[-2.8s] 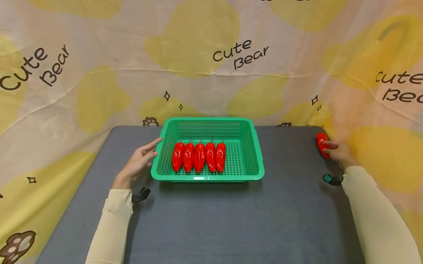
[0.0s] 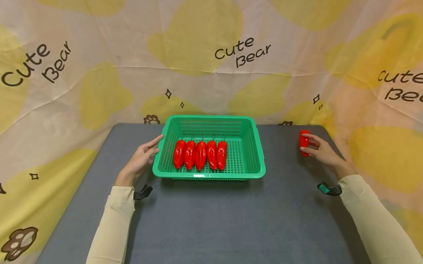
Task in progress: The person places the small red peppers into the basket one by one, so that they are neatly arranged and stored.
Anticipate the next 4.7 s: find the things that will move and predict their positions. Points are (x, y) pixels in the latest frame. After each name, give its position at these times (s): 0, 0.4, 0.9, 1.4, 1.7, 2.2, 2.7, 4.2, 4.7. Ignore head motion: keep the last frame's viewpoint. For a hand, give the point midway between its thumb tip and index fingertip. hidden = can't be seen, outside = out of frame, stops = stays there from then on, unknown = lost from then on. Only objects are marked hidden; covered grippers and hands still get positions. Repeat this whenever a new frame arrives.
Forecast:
small red pepper: (305, 143) (295, 137) (282, 132) (267, 130) (256, 133) (239, 141) (233, 152) (233, 158) (232, 157)
right hand: (300, 141) (292, 135) (280, 130) (264, 130) (255, 132) (234, 140) (226, 151) (225, 151) (226, 138)

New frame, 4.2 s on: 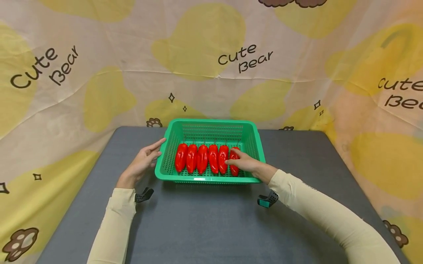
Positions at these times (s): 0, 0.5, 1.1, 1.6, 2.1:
left hand: (161, 145) (162, 145) (158, 144) (148, 137) (148, 132)
right hand: (226, 155) (228, 142) (245, 136) (264, 130) (275, 127)

